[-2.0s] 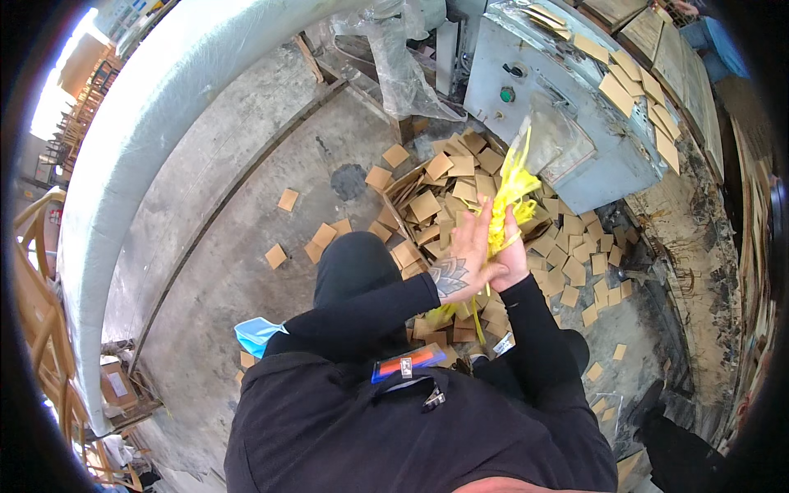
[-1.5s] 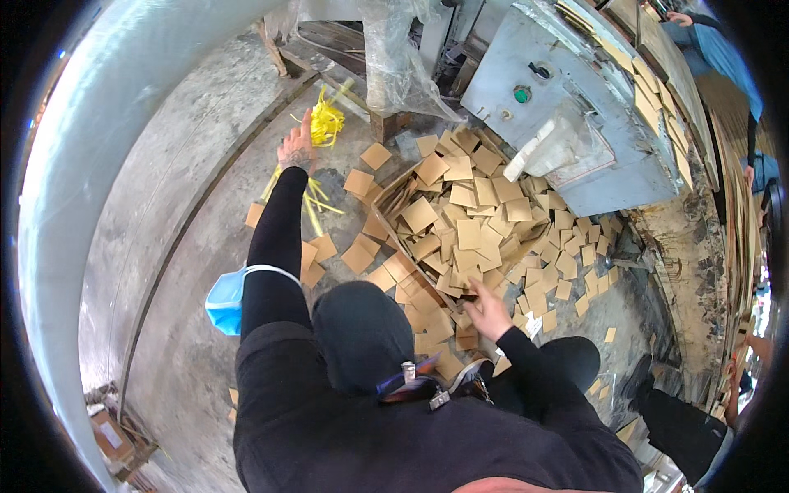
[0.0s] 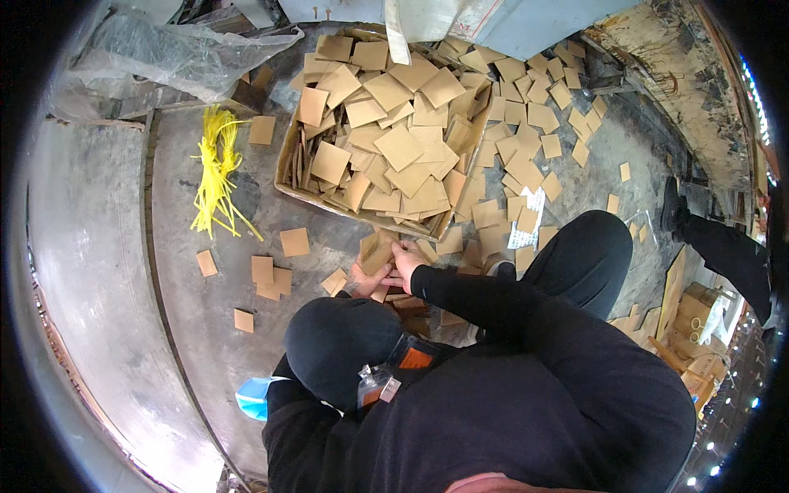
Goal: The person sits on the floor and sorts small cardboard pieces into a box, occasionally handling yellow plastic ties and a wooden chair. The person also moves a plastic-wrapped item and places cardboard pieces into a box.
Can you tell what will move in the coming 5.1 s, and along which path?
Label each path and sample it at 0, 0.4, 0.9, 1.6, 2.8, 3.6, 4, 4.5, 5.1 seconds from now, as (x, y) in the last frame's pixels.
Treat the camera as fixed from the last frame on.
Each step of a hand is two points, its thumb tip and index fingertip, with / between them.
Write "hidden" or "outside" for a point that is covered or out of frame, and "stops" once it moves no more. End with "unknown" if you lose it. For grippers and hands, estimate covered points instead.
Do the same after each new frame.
cardboard box of cardboard squares: (383, 136) (383, 136) (383, 135) (401, 167) (402, 169) (450, 198) (603, 176) (771, 258) hidden
handful of cardboard squares: (376, 251) (332, 214) hidden hidden hidden hidden hidden hidden hidden
left hand: (393, 270)/(387, 250) (342, 244)/(339, 216) (291, 155)/(281, 133) (317, 196)/(316, 184) (331, 216)/(333, 202) (350, 292)/(360, 240) (450, 310)/(464, 175) unknown
right hand: (388, 239)/(393, 245) (354, 207)/(363, 210) (451, 162)/(470, 147) (439, 133)/(461, 101) (486, 162)/(485, 163) (548, 221)/(539, 223) (660, 202)/(646, 205) unknown

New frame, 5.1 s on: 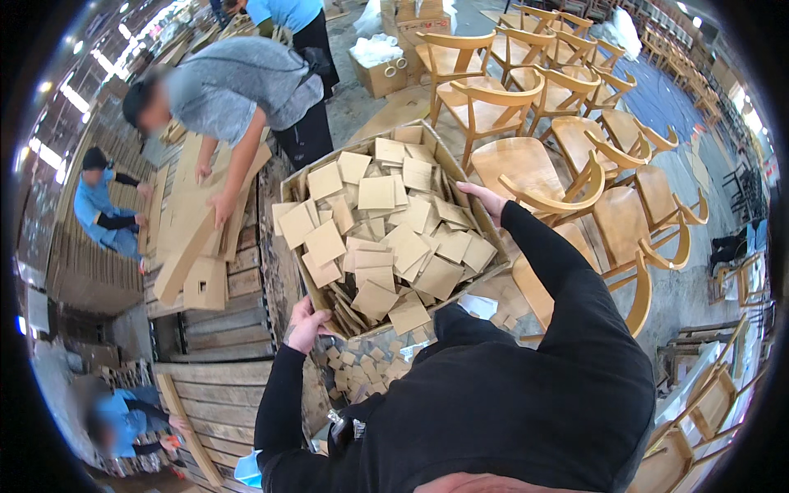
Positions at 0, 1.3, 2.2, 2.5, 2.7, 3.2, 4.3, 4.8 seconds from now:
cardboard box of cardboard squares: (388, 232) (395, 23) (332, 1) (322, 7) (315, 11) stops
left hand: (326, 315)/(328, 299) (299, 45)/(301, 49) (303, 54)/(306, 63) (309, 51)/(307, 60) (312, 51)/(304, 63) (363, 92)/(366, 103) (390, 102)/(394, 108) (391, 93)/(394, 101)
right hand: (457, 184)/(442, 200) (457, 16)/(450, 18) outside outside outside outside stops

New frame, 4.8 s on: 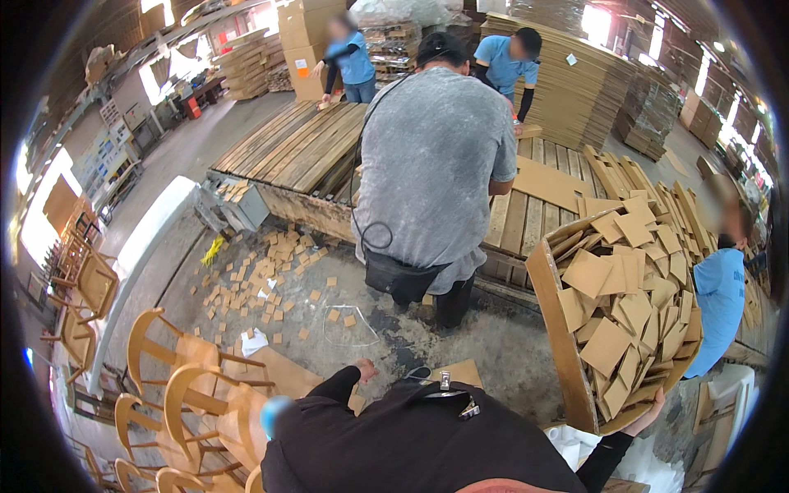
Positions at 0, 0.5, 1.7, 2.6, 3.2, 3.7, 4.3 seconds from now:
cardboard box of cardboard squares: (616, 314) (619, 313) (608, 310) (618, 313) (630, 325) (633, 330) (631, 323)
left hand: (385, 378)/(378, 376) (384, 381)/(375, 387) (388, 376)/(383, 379) (433, 318)/(433, 325) (628, 160)/(638, 172) (641, 191)/(642, 211) (638, 209)/(642, 208)
right hand: (662, 389)/(655, 371) (669, 389)/(661, 372) (659, 406)/(652, 400) (657, 407)/(653, 386) (653, 402)/(645, 382) (658, 403)/(650, 382) (658, 397)/(650, 379)

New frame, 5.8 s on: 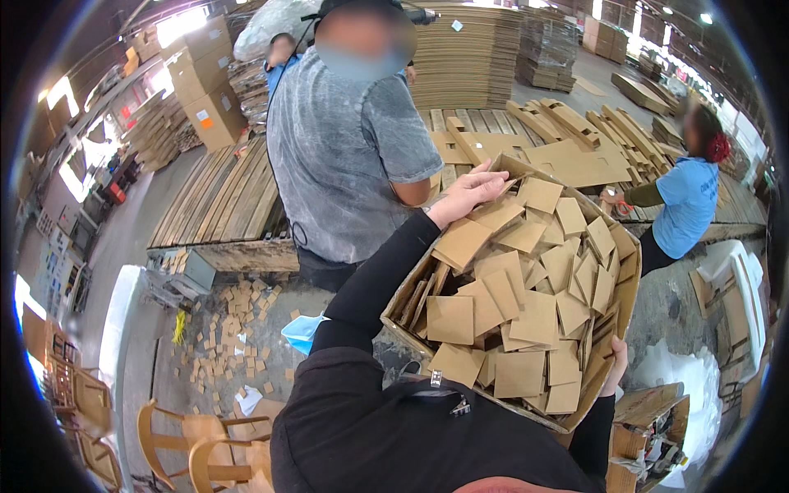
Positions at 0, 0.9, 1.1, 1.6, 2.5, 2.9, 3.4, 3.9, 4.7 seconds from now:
cardboard box of cardboard squares: (515, 293) (354, 318) (311, 328) (190, 283) (223, 153) (227, 151) (222, 150) (222, 137) (236, 107)
left hand: (501, 185)/(509, 179) (239, 242)/(254, 224) (185, 276)/(206, 262) (127, 331)/(141, 321) (188, 360)/(203, 368) (206, 344)/(217, 356) (174, 329)/(182, 338) (160, 277)/(160, 284) (176, 320)/(176, 330)
right hand: (618, 339)/(605, 318) (489, 267)/(461, 262) (411, 258)/(390, 263) (248, 231)/(240, 239) (248, 138)/(251, 137) (248, 135)/(248, 138) (240, 138)/(243, 140) (237, 129)/(248, 139) (221, 245)/(227, 245)

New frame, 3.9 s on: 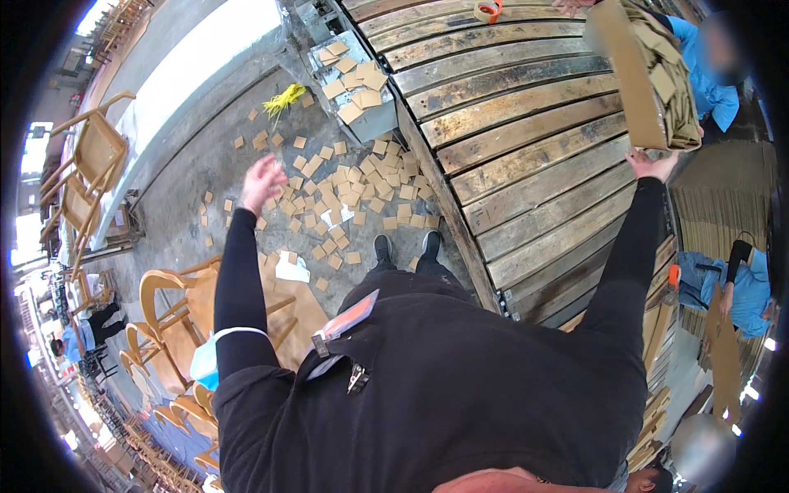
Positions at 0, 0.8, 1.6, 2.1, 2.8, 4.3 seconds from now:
cardboard box of cardboard squares: (644, 76) (714, 128) hidden hidden hidden hidden
orange tape dispenser with tape roll: (488, 11) (488, 11) (490, 7) (483, 9) (234, 31) hidden
left hand: (278, 168)/(274, 160) (267, 239)/(259, 237) (281, 222)/(280, 229) (278, 212)/(280, 221) (257, 249)/(260, 255) (167, 268)/(168, 286)
right hand: (675, 149)/(653, 152) (438, 184)/(445, 182) (479, 22)/(487, 23) (478, 17)/(480, 15) (247, 36)/(247, 33) (155, 132)/(150, 124)

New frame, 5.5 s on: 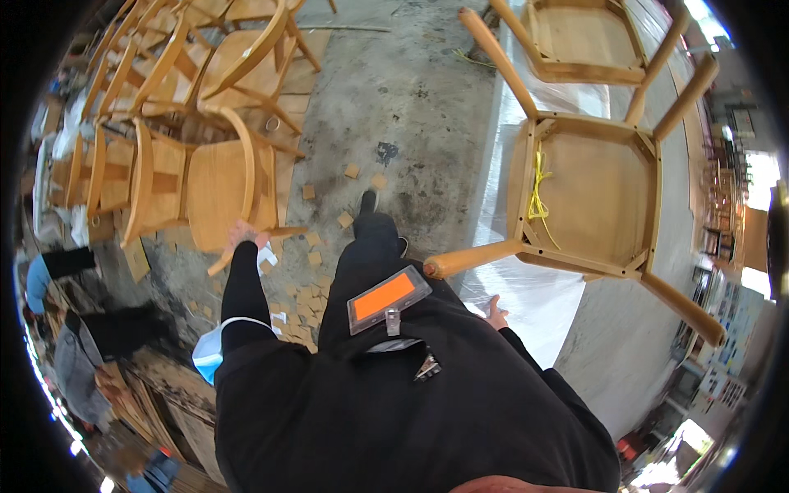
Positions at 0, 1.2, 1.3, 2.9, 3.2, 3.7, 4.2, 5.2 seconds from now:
left hand: (267, 235)/(238, 221) (268, 231)/(230, 212) (269, 231)/(229, 212) (270, 239)/(233, 219) (257, 246)/(247, 235) (412, 71)/(406, 73) (359, 53)/(356, 56) (355, 33)/(350, 32)
right hand: (467, 316)/(501, 293) (471, 309)/(502, 289) (469, 311)/(499, 288) (459, 308)/(502, 294) (476, 284)/(490, 304) (396, 291)/(403, 305) (435, 138)/(430, 145) (486, 66)/(493, 68)

